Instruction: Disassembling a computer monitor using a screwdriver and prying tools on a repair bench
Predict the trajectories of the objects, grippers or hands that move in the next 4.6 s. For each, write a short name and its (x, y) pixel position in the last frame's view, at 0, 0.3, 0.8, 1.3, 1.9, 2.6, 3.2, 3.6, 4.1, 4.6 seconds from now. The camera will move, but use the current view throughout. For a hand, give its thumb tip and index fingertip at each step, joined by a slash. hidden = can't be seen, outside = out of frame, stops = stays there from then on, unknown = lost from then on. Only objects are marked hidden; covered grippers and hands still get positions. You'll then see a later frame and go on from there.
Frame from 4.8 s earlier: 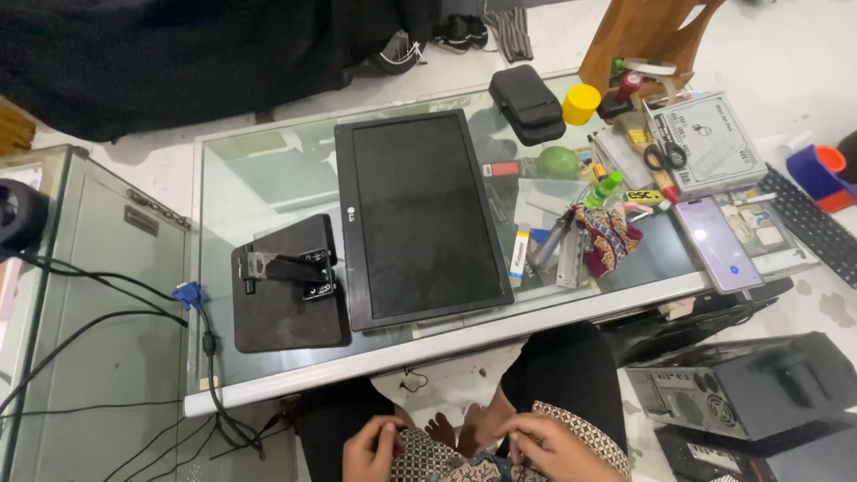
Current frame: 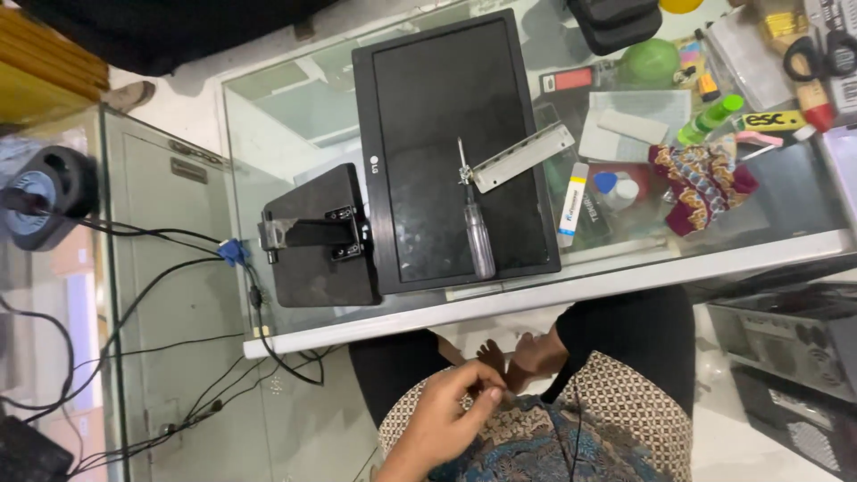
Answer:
maroon patterned cloth: (700, 185) (700, 185) (788, 231) (581, 93) stops
wooden paintbrush with red tip: (799, 74) (799, 74) (799, 74) (799, 74) (792, 79) (800, 69) (572, 241) (629, 177) (627, 170) (633, 172)
flat metal bracket: (522, 157) (522, 157) (522, 157) (522, 157) (522, 157) (522, 157) (522, 157) (522, 157) (522, 157) (489, 176)
left hand: (498, 390)/(502, 391) (460, 361)/(462, 364) (446, 356)/(449, 361) (444, 354)/(447, 358) (446, 352)/(450, 355) (447, 352)/(454, 356) (541, 349)/(556, 346) (505, 394)/(513, 388) (489, 389)/(500, 383) (455, 330)/(461, 317)
right hand: (742, 437)/(735, 393) (698, 247)/(702, 221) (812, 241)/outside (594, 115)/(605, 78) (798, 115)/(820, 100) (824, 129)/(811, 134) (582, 311)/(576, 303) (647, 238)/(648, 231) (633, 229)/(639, 228) (501, 202)/(485, 163)

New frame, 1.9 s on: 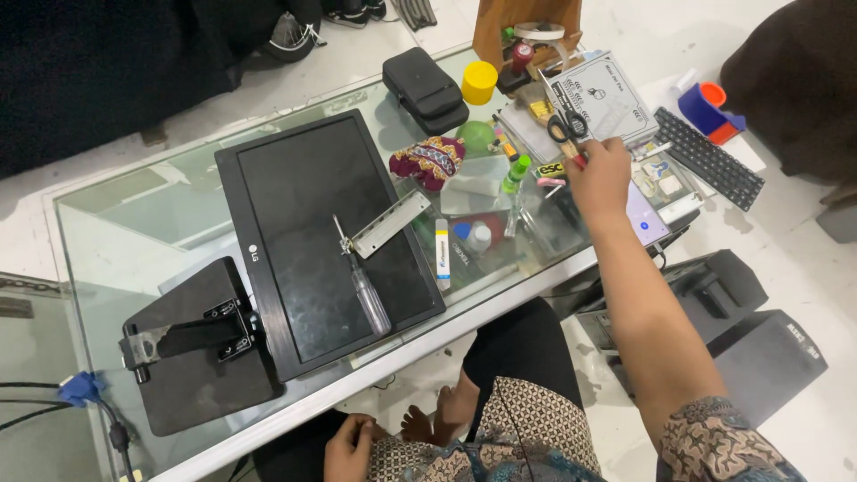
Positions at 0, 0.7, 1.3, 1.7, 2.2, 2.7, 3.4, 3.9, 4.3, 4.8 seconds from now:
wooden paintbrush with red tip: (561, 138) (561, 131) (452, 279) (481, 220) stops
clear-handled screwdriver: (364, 288) (364, 288) (364, 288) (364, 288) (364, 288) (364, 288) (389, 239) (382, 261) (412, 342) (473, 265)
flat metal bracket: (390, 224) (390, 224) (390, 224) (390, 224) (390, 224) (370, 238) (409, 245) (545, 244) (545, 232) (524, 232)
left hand: (368, 423)/(373, 425) (370, 423)/(377, 424) (446, 377)/(459, 370) (431, 438)/(438, 431) (415, 440)/(425, 430) (368, 385)/(371, 372) (387, 253)/(368, 225) (388, 276)/(373, 266) (407, 336)/(410, 332) (468, 237)/(453, 238)
right hand: (572, 160)/(581, 149) (586, 167)/(581, 171) (475, 336)/(469, 331) (507, 264)/(507, 259) (494, 258)/(498, 257) (385, 258)/(363, 228) (412, 262)/(398, 239) (554, 247)/(561, 230) (561, 228)/(562, 219) (505, 225)/(509, 210)

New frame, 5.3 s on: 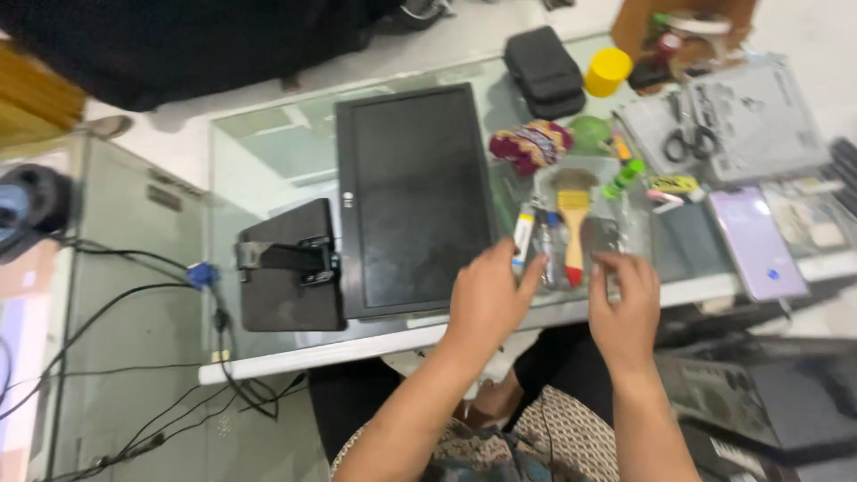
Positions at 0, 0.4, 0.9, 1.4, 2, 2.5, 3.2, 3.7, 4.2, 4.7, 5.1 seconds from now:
black LG monitor: (418, 199) (418, 202) (428, 213) (394, 211) (439, 175) (441, 182) stops
left hand: (544, 264)/(517, 260) (364, 340)/(341, 317) (361, 322)/(357, 309) (366, 320)/(353, 303) (462, 331)/(413, 281) (466, 340)/(429, 285) (476, 338)/(433, 283) (480, 338)/(435, 283) (475, 336)/(433, 283) stops
right hand: (598, 268)/(594, 259) (498, 294)/(512, 268) (516, 276)/(519, 255) (469, 312)/(462, 290) (463, 301)/(457, 273) (458, 340)/(442, 291) (465, 300)/(449, 255) (470, 290)/(449, 253) (464, 274)/(442, 233) (459, 260)/(441, 221) (455, 233)/(437, 183)

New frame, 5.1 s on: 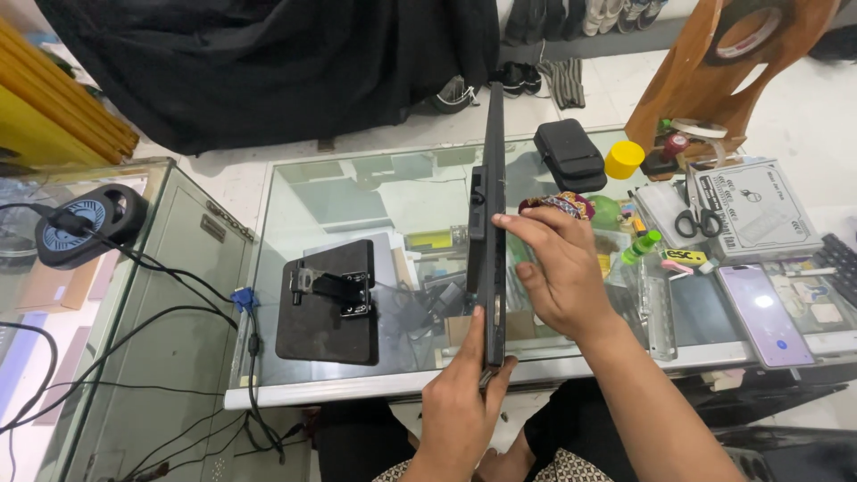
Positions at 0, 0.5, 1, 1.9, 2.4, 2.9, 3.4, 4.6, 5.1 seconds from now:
black LG monitor: (490, 228) (496, 265) (486, 280) (484, 277) (478, 274) (479, 279) (481, 277) (474, 275) (458, 273)
thin strip of clear tape: hidden hidden hidden hidden hidden hidden (571, 127) (537, 171) (541, 261)
left hand: (513, 364)/(478, 313) (478, 406)/(465, 354) (460, 415)/(447, 372) (458, 419)/(440, 368) (453, 414)/(435, 369) (452, 416)/(436, 370) (449, 412)/(437, 367) (436, 410)/(422, 363) (403, 398)/(387, 359)
right hand: (519, 261)/(502, 221) (522, 260)/(506, 241) (508, 269)/(507, 267) (532, 225)/(526, 227) (499, 246)/(494, 231) (523, 153)/(521, 162) (614, 114)/(606, 122) (544, 160)/(544, 175) (563, 304)/(560, 310)

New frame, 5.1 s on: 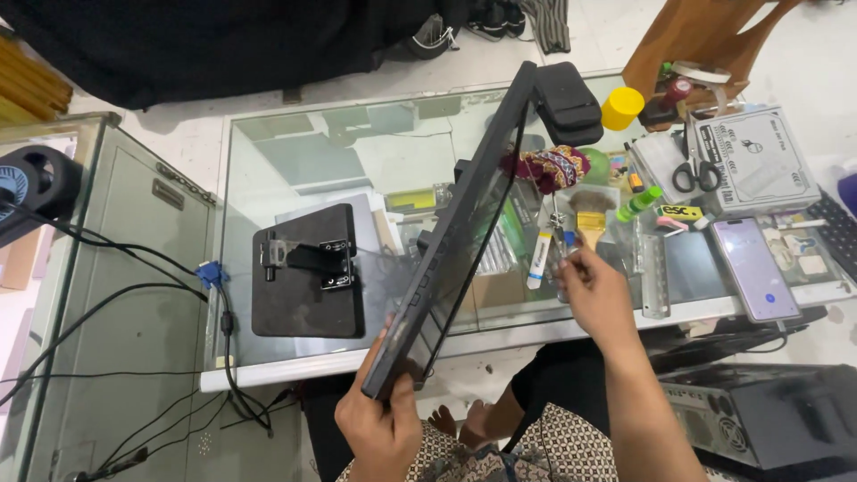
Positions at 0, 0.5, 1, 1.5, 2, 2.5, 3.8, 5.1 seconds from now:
black LG monitor: (458, 238) (405, 253) (358, 306) (357, 235) (369, 202) (396, 213) (442, 205) (454, 196)
thin strip of clear tape: (542, 221) (530, 211) (555, 241) (514, 346) (475, 334) (479, 311) (515, 274) (645, 133)
left hand: (403, 377)/(381, 334) (316, 367)/(320, 353) (196, 410)/(226, 382) (206, 388)/(236, 331) (228, 342)/(246, 305) (268, 330)/(284, 304) (388, 332)/(371, 294) (421, 336)/(397, 311)
right hand: (565, 266)/(561, 273) (577, 226)/(577, 241) (562, 243)/(573, 203) (573, 377)/(573, 394) (489, 346)/(471, 338) (472, 326)/(475, 328) (517, 285)/(511, 284) (755, 173)/(745, 138)

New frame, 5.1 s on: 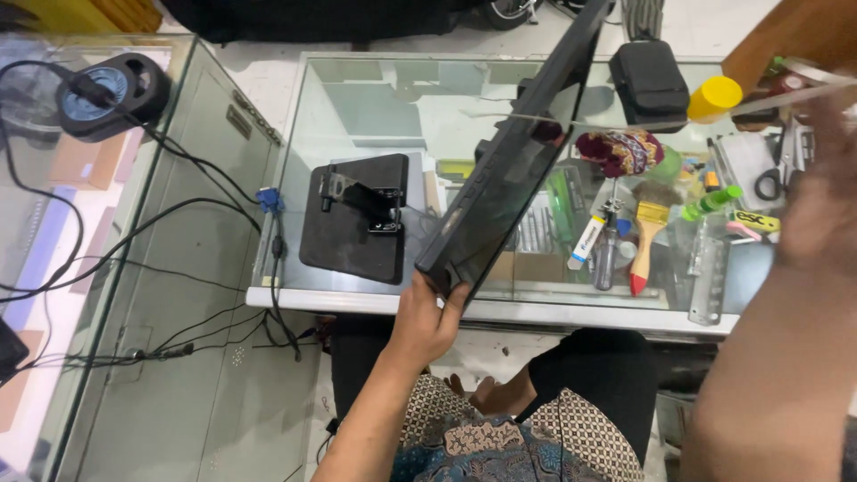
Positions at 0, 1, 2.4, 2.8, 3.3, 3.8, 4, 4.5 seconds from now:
black LG monitor: (516, 161) (499, 208) stops
thin strip of clear tape: (750, 107) (554, 433) (570, 352) (479, 358) (392, 378) (391, 374) (402, 372) (402, 368)
left hand: (463, 290)/(442, 263) (489, 306)/(422, 290) (536, 381)/(516, 302) (472, 322)/(485, 306) (385, 320)/(388, 315) (389, 338)/(393, 333) (402, 341)/(409, 335) (401, 342)/(405, 340)
right hand: outside (563, 419)/(545, 425) (546, 371)/(528, 351) (490, 375)/(494, 296) (615, 406)/(583, 371) (664, 363)/(689, 376) (687, 362)/(705, 366) (716, 340)/(708, 343)

